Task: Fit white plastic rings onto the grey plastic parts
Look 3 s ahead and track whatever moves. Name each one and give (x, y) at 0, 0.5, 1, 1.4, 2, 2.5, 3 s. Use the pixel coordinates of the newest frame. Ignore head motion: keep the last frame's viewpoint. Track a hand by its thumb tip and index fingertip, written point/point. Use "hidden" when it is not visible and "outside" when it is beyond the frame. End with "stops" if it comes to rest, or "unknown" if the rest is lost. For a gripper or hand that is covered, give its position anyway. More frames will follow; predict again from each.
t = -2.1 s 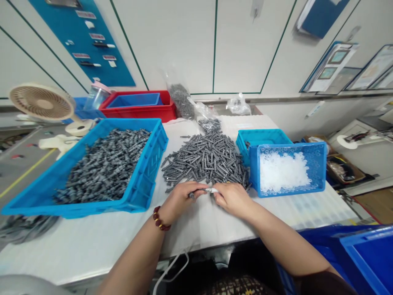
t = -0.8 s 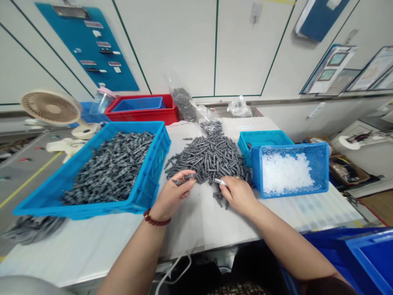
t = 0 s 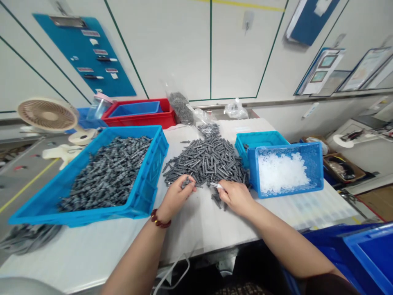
white-handled metal rod tool: (217, 186) (216, 192) (216, 194) (217, 196) (215, 193) (219, 194) (221, 184)
handful of grey plastic parts: (185, 183) (194, 192) (198, 196) (202, 199) (199, 195) (199, 197) (160, 176)
left hand: (193, 183)/(193, 185) (195, 193)/(203, 191) (196, 198)/(206, 195) (201, 200)/(209, 199) (196, 197)/(208, 193) (201, 198)/(209, 194) (164, 174)/(168, 170)
right hand: (219, 189)/(220, 192) (216, 195)/(218, 196) (216, 196)/(219, 198) (212, 198)/(220, 199) (216, 196)/(218, 198) (212, 197)/(222, 197) (220, 187)/(222, 189)

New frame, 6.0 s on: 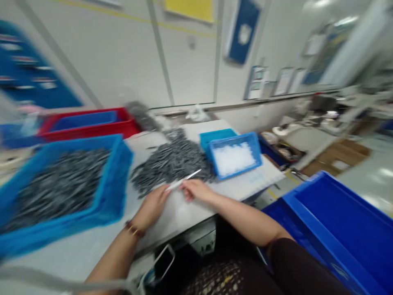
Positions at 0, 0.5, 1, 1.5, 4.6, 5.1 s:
white-handled metal rod tool: (184, 179) (173, 183) (196, 186) (194, 188) hidden (179, 176)
left hand: (175, 185)/(175, 182) (160, 198)/(164, 191) (157, 225)/(160, 229) (170, 207)/(173, 206) (164, 206)/(169, 199) (139, 199)/(148, 199)
right hand: (176, 181)/(177, 196) (177, 187)/(174, 185) (191, 186)/(190, 188) (188, 188)/(189, 190) unknown

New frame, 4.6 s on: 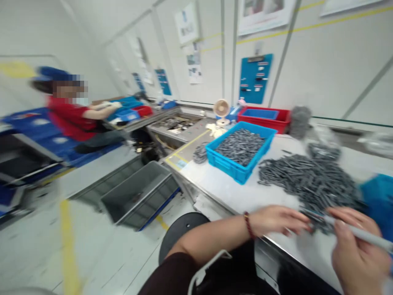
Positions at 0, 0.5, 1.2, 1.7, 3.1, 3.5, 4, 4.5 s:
white-handled metal rod tool: hidden (327, 202) (317, 203) (309, 208) (309, 211) (314, 205) stops
handful of grey plastic parts: hidden hidden (292, 186) (304, 198) (303, 203) (283, 181) hidden hidden
left hand: (292, 211)/(297, 209) (263, 182)/(267, 188) (298, 190)/(298, 190) (300, 200)/(305, 203) (304, 203)/(308, 208) (282, 185)/(289, 185) (279, 187)/(281, 188) (294, 190)/(295, 194)

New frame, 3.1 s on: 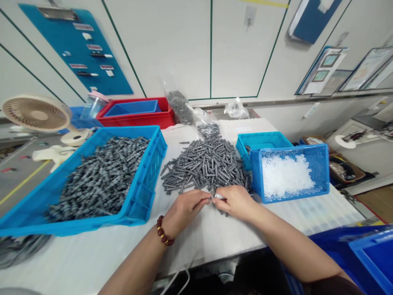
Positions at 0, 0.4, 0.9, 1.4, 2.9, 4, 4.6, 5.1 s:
white-handled metal rod tool: (217, 196) (218, 187) (215, 189) (217, 190) (214, 197) (217, 189) (217, 192) (214, 200)
handful of grey plastic parts: (208, 199) (187, 184) hidden hidden hidden hidden hidden hidden
handful of grey plastic parts: hidden hidden (190, 188) (190, 190) (199, 203) hidden hidden hidden
handful of grey plastic parts: hidden hidden hidden hidden hidden (193, 188) (190, 194) (199, 203)
left hand: (208, 200)/(213, 199) (187, 191)/(193, 184) (189, 190)/(191, 187) (197, 191)/(200, 191) (207, 200)/(212, 198) (192, 190)/(190, 190) (200, 192)/(203, 191) (206, 203)/(209, 205)
right hand: (213, 199)/(219, 202) (218, 191)/(217, 193) (216, 192)/(212, 191) (217, 193)/(219, 198) (215, 201)/(217, 202) (217, 193)/(215, 193) (218, 195)/(218, 199) (214, 204)/(216, 204)

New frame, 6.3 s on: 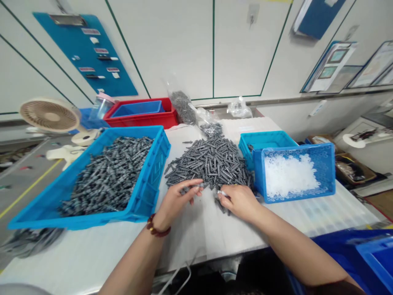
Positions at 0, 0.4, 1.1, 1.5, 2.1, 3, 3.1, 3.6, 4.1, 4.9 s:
white-handled metal rod tool: (222, 193) (217, 191) (217, 194) (215, 199) (215, 198) (222, 191) (222, 189) (219, 190) (216, 195) (215, 198)
handful of grey plastic parts: hidden (197, 184) (198, 195) (201, 198) (200, 198) (182, 181) (171, 179) hidden hidden hidden
handful of grey plastic parts: hidden hidden hidden hidden hidden hidden hidden (190, 186) (196, 196) (198, 200)
left hand: (198, 188)/(202, 183) (198, 186)/(199, 187) (205, 194)/(207, 193) (209, 199)/(211, 199) (209, 197)/(212, 196) (193, 183)/(194, 178) (186, 177)/(184, 179) (192, 188)/(193, 188) (204, 197)/(206, 197) (207, 199)/(211, 198)
right hand: (219, 195)/(222, 198) (218, 194)/(214, 191) (219, 197)/(220, 199) (218, 202)/(218, 202) (218, 200)/(218, 201) (220, 194)/(223, 195) (221, 192)/(220, 191) (221, 193)/(219, 193) (219, 198)/(220, 200) (218, 202)/(217, 202)

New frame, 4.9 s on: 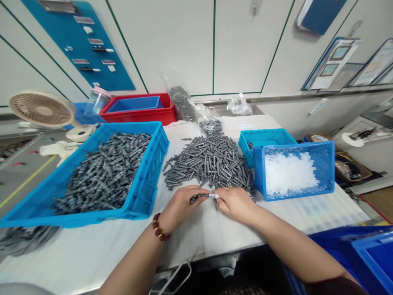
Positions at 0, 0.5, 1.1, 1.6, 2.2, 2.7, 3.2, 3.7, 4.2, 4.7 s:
white-handled metal rod tool: (214, 196) (214, 196) (221, 192) (217, 186) (217, 189) (216, 192) (218, 196) (215, 194) (218, 196) (220, 184)
handful of grey plastic parts: (196, 197) (197, 198) (189, 190) hidden hidden hidden hidden hidden hidden hidden
handful of grey plastic parts: hidden hidden hidden (201, 185) (189, 190) (195, 192) (200, 200) (195, 195) (197, 198) (159, 187)
left hand: (206, 196)/(210, 196) (206, 198)/(210, 196) (200, 190)/(203, 184) (203, 186)/(204, 185) (197, 190)/(200, 191) (207, 192)/(208, 190) (210, 199)/(215, 195) (206, 194)/(210, 192) (208, 197)/(211, 195) (174, 180)/(172, 182)
right hand: (217, 199)/(216, 200) (216, 199)/(218, 201) (218, 194)/(223, 196) (219, 190)/(215, 186) (220, 193)/(220, 196) (219, 194)/(218, 198) (215, 198)/(222, 201) (218, 197)/(215, 199) (213, 198)/(223, 202) (221, 187)/(220, 189)

